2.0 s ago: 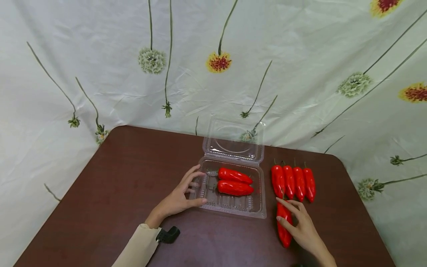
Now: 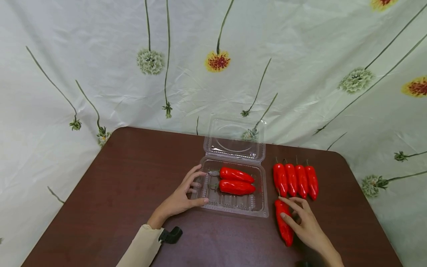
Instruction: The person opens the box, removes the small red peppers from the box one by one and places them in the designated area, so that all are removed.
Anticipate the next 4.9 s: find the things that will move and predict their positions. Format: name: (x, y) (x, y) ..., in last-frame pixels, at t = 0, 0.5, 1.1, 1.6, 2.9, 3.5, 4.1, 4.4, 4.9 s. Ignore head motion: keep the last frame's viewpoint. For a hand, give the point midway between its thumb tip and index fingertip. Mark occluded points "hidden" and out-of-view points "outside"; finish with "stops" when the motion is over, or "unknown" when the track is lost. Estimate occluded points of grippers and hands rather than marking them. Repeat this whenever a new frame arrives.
small red pepper: (236, 188) (236, 188) (236, 188) (236, 188) (229, 193) (230, 191) (230, 192) (231, 190) (233, 188)
right hand: (271, 206) (271, 200) (258, 193) (235, 190) (220, 189) (217, 191) (217, 191) (217, 191) (220, 187)

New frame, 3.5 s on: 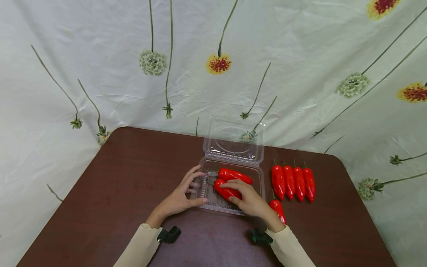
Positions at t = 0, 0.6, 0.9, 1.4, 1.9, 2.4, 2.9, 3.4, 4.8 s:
small red pepper: (228, 192) (229, 192) (229, 191) (231, 188) (237, 185) (241, 182) (257, 184) (277, 186) (294, 208)
right hand: (216, 192) (216, 192) (216, 191) (219, 187) (223, 181) (228, 179) (244, 180) (264, 182) (281, 201)

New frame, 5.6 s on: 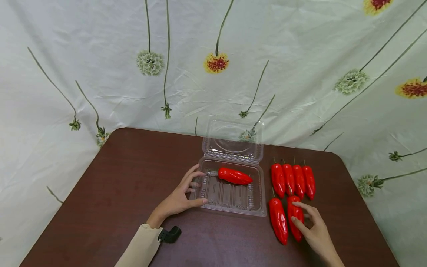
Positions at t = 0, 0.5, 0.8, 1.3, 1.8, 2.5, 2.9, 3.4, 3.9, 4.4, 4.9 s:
small red pepper: (295, 217) (294, 218) (292, 221) (292, 233) stops
small red pepper: (234, 177) (234, 177) (234, 177) (234, 177) (234, 177) (234, 177) (230, 178) (229, 179) (229, 186) (230, 192) (229, 193)
right hand: (283, 208) (282, 209) (282, 210) (284, 203) (269, 190) (232, 180) (222, 175) (220, 174) (220, 181) (220, 189) (219, 189)

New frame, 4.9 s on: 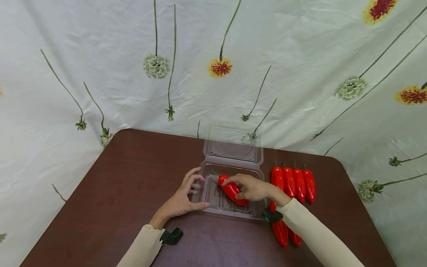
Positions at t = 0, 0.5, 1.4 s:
small red pepper: (233, 191) (236, 185) (294, 204)
right hand: (221, 191) (225, 185) (284, 202)

